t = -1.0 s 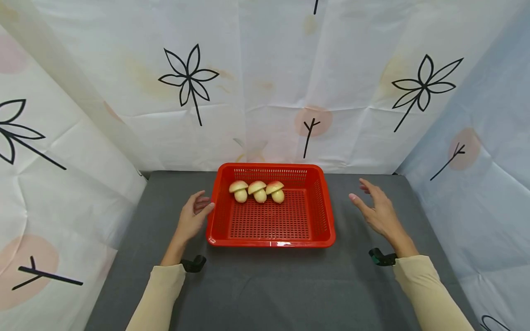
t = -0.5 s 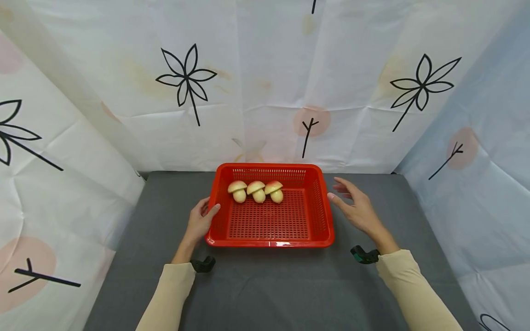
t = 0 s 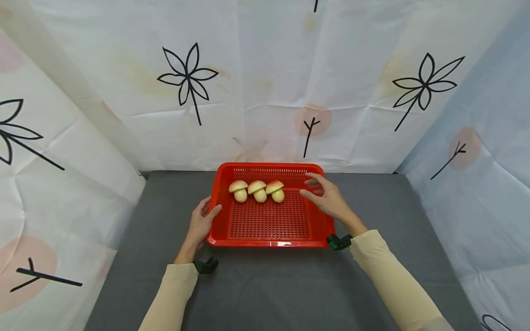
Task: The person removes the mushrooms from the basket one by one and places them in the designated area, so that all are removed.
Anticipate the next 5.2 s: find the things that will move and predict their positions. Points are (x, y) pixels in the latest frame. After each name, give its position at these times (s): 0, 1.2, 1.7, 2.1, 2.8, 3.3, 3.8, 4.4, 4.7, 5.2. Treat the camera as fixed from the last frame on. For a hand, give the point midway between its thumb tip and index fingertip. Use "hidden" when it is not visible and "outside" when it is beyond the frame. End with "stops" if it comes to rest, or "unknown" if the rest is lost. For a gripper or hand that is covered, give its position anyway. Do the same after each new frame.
cream toy mushroom with reddish cap: (276, 190) (276, 190) (276, 192) (276, 192) (278, 183) (288, 182) (310, 180) (337, 183) (347, 185) (353, 193)
right hand: (302, 183) (272, 190) (272, 194) (273, 193) (275, 185) (286, 183) (307, 182) (335, 184) (345, 186) (353, 193)

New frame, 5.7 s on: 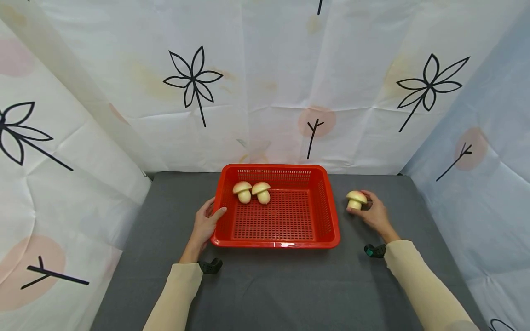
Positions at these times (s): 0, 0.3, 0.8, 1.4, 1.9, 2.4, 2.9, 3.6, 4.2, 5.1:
right hand: (356, 200) (354, 202) (354, 202) (356, 200) (361, 195) (356, 188) (339, 182) (303, 181) (278, 184) (261, 188)

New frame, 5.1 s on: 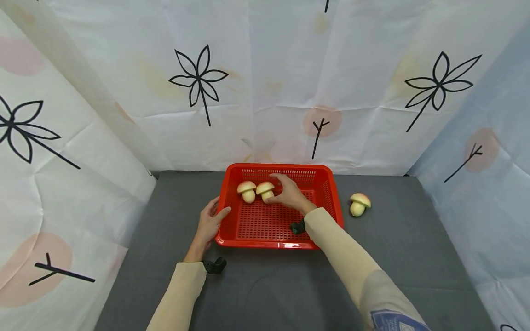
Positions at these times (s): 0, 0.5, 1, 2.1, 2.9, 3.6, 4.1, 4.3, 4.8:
cream toy mushroom with reddish cap: (266, 191) (265, 191) (265, 195) (266, 194) (273, 188) (295, 185) (318, 185) (327, 184) (352, 185)
right hand: (265, 188) (262, 192) (261, 197) (262, 196) (269, 188) (291, 187) (315, 187) (325, 186) (350, 185)

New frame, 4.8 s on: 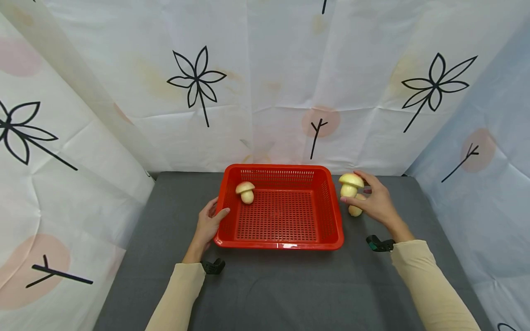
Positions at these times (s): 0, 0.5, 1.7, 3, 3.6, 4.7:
cream toy mushroom with reddish cap: (350, 185) (369, 189) (380, 203) stops
right hand: (348, 185) (368, 189) (380, 203) (379, 204) (376, 204) (379, 200)

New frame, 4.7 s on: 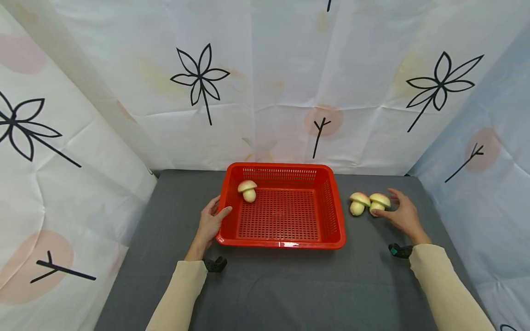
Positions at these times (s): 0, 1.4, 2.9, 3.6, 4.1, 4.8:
right hand: (381, 200) (353, 187) (283, 187) (259, 186) (253, 189) (244, 192)

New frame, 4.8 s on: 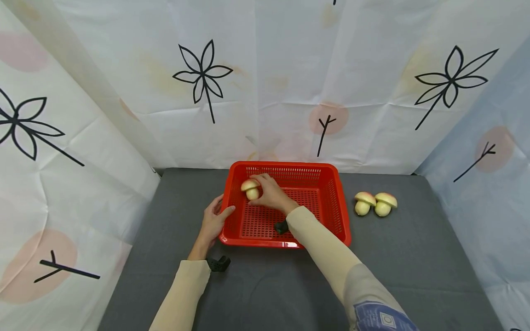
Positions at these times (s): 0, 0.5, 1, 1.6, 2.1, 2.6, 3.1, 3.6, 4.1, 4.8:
cream toy mushroom with reddish cap: (251, 188) (250, 190) (250, 192) (249, 192) (247, 194) (247, 194) (249, 192) (255, 190) (268, 187) (292, 184)
right hand: (248, 191) (245, 192) (246, 194) (245, 194) (244, 195) (243, 194) (244, 193) (250, 192) (263, 189) (286, 186)

